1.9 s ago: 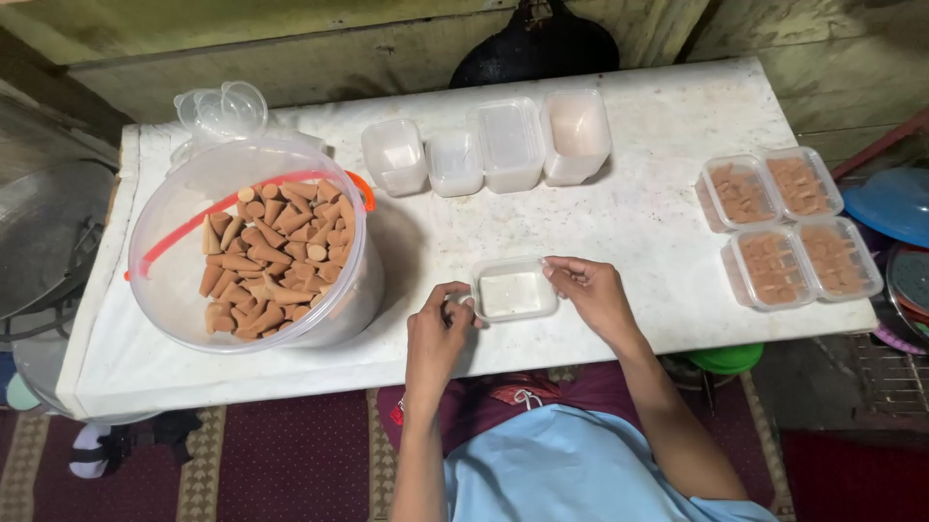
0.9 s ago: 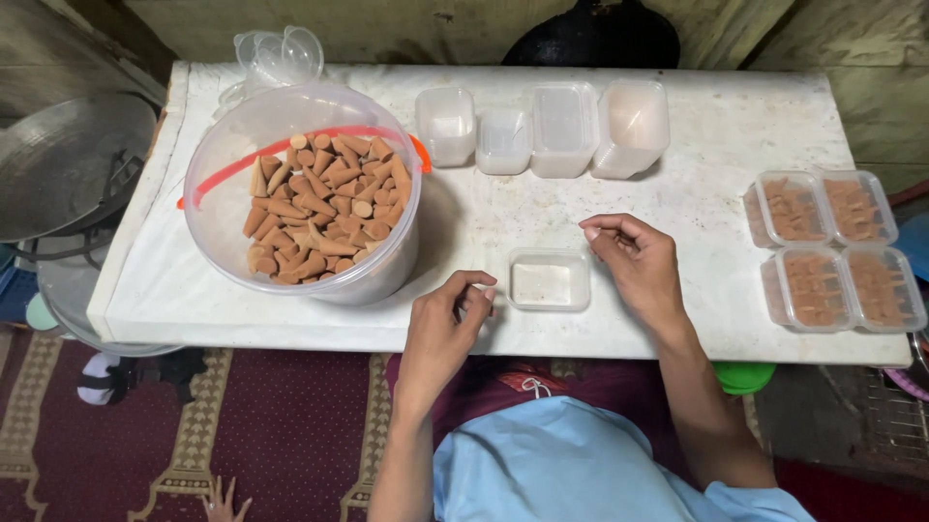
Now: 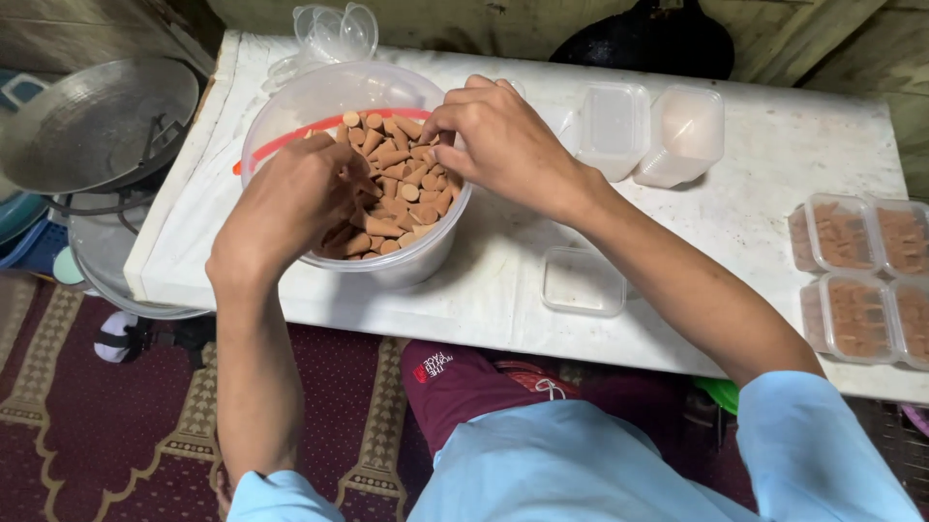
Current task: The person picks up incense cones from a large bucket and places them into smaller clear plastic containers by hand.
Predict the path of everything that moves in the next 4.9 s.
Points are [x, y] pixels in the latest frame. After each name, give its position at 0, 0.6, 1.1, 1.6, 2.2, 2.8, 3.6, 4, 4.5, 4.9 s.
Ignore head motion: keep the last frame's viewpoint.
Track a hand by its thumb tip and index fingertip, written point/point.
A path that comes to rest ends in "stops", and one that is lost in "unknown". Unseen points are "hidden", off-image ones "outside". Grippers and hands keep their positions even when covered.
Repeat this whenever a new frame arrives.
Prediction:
brown incense cone: hidden hidden hidden hidden hidden [417, 195] [583, 259] hidden hidden hidden
brown incense cone: hidden hidden hidden hidden hidden [466, 143] [614, 251] [587, 269] [575, 269] [577, 270]
left hand: [354, 200]/[359, 174] [281, 137]/[290, 144] [288, 137]/[293, 127] [268, 156]/[276, 143] [292, 196]/[287, 190] [402, 174]/[387, 170] [573, 259]/[571, 256] [559, 264]/[562, 262] stops
right hand: [428, 152]/[428, 138] [392, 181]/[358, 156] [389, 192]/[386, 156] [390, 141]/[390, 134] [381, 150]/[369, 152] [477, 138]/[480, 127] [631, 251]/[626, 241] [595, 272]/[589, 266] [583, 267]/[580, 264] [586, 269]/[582, 265]

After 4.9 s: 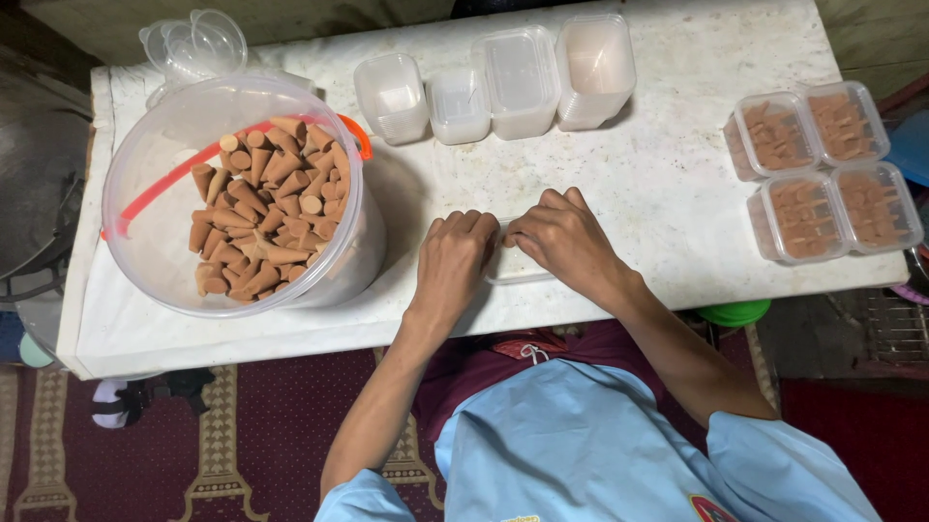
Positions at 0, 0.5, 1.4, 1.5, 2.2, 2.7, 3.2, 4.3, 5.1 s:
left hand: [490, 237]/[488, 241] [492, 240]/[489, 240] [490, 239]/[488, 238] [491, 239]/[489, 240] [496, 255]/[495, 248] [362, 349]/[359, 319] [205, 233]/[216, 215] [169, 191]/[158, 191] [154, 209]/[139, 205]
right hand: [515, 239]/[510, 236] [510, 241]/[507, 236] [512, 237]/[509, 234] [512, 236]/[509, 233] [529, 233]/[526, 225] [422, 164]/[436, 158] [290, 197]/[297, 195] [261, 193]/[254, 188] [220, 203]/[220, 195]

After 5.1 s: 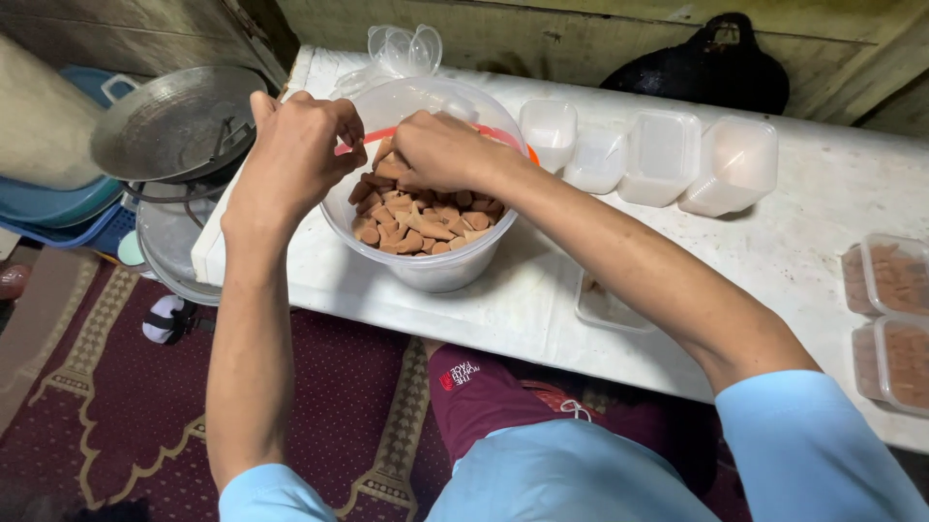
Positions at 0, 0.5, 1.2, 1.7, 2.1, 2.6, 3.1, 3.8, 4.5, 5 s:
brown incense cone: hidden [457, 175] [631, 279] hidden hidden hidden hidden hidden [612, 284] [612, 284]
brown incense cone: hidden [494, 169] [672, 282] [640, 290] [631, 293] [629, 289] hidden hidden [624, 288] [624, 288]
left hand: [359, 159]/[352, 152] [466, 195]/[460, 179] [642, 280]/[646, 274] [623, 282]/[625, 284] [630, 285]/[627, 286] [624, 284]/[625, 281] [619, 284]/[629, 276] [624, 283]/[631, 275] [602, 295]/[613, 287] [630, 297]/[628, 288]
right hand: [404, 172]/[419, 165] [519, 169]/[521, 160] [702, 285]/[695, 275] [658, 293]/[656, 286] [648, 291]/[649, 291] [647, 287]/[645, 284] [645, 288]/[646, 285] [641, 289]/[640, 278] [660, 283]/[658, 274] [679, 260]/[681, 249]

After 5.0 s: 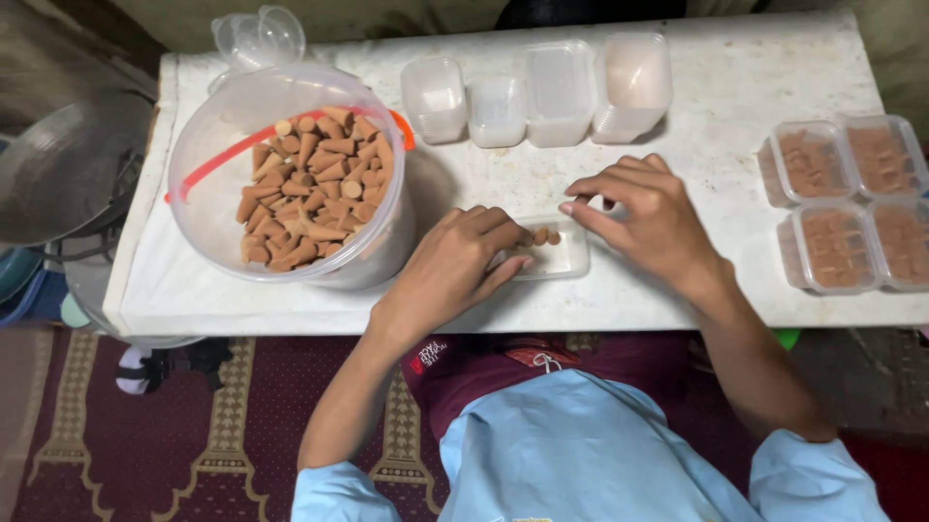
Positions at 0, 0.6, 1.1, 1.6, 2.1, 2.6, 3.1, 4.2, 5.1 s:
brown incense cone: hidden hidden hidden hidden hidden hidden hidden [448, 222] [511, 247]
brown incense cone: hidden hidden hidden hidden hidden hidden hidden [493, 169] [533, 248]
left hand: [526, 258]/[522, 249] [293, 204]/[283, 188] [219, 201]/[235, 206] [227, 208]/[243, 189] [209, 191]/[236, 179] [219, 181]/[242, 185] [273, 195]/[269, 174] [449, 227]/[448, 213] [508, 254]/[513, 253]
right hand: [570, 206]/[570, 195] [355, 196]/[353, 185] [354, 162]/[360, 169] [308, 135]/[316, 146] [287, 173]/[299, 143] [336, 139]/[338, 155] [347, 145]/[333, 159] [511, 167]/[511, 149] [539, 250]/[529, 242]

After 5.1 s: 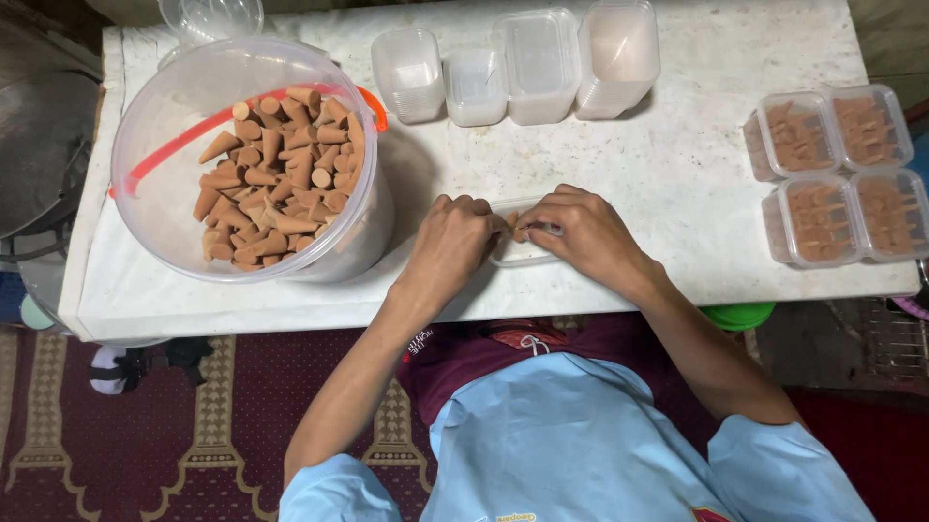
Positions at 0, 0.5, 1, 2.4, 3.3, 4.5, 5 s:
left hand: [494, 240]/[499, 239] [495, 237]/[495, 237] [496, 237]/[496, 230] [279, 233]/[275, 200] [166, 201]/[189, 196] [151, 201]/[173, 185] [125, 178]/[116, 192]
right hand: [526, 235]/[516, 227] [520, 235]/[517, 232] [523, 238]/[516, 226] [345, 184]/[344, 161] [284, 124]/[303, 126] [278, 163]/[271, 162] [251, 197]/[234, 199]

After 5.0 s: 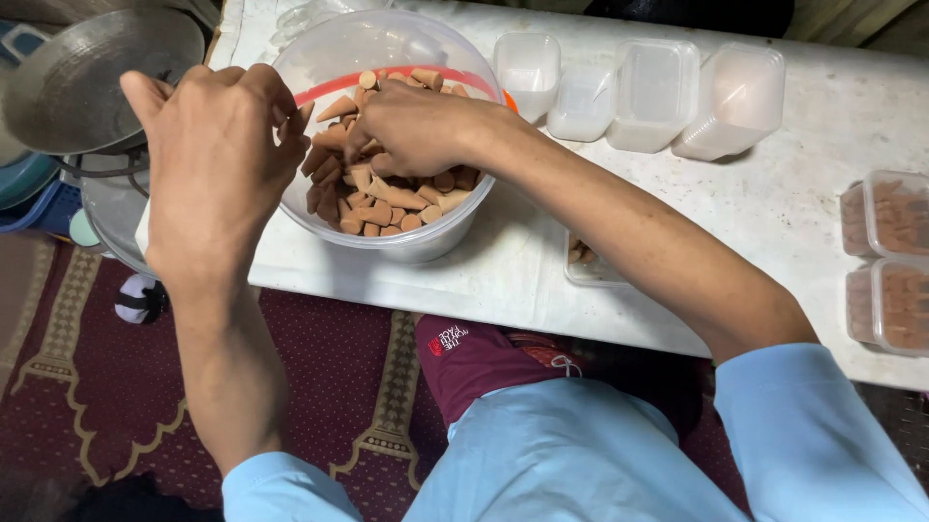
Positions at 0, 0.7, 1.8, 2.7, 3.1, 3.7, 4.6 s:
brown incense cone: [303, 116] [314, 119] [632, 205] hidden hidden hidden [621, 251]
brown incense cone: hidden hidden [653, 197] [632, 257] stops
left hand: [275, 120]/[265, 132] [313, 138]/[298, 120] [623, 212]/[632, 195] [614, 254]/[614, 253] [612, 256]/[614, 254] [614, 256]/[615, 248] [597, 253]/[603, 240]
right hand: [373, 164]/[351, 161] [408, 151]/[381, 143] [660, 198]/[656, 186] [639, 257]/[639, 255] [635, 259]/[637, 255] [645, 266]/[648, 249] [639, 264]/[644, 246]

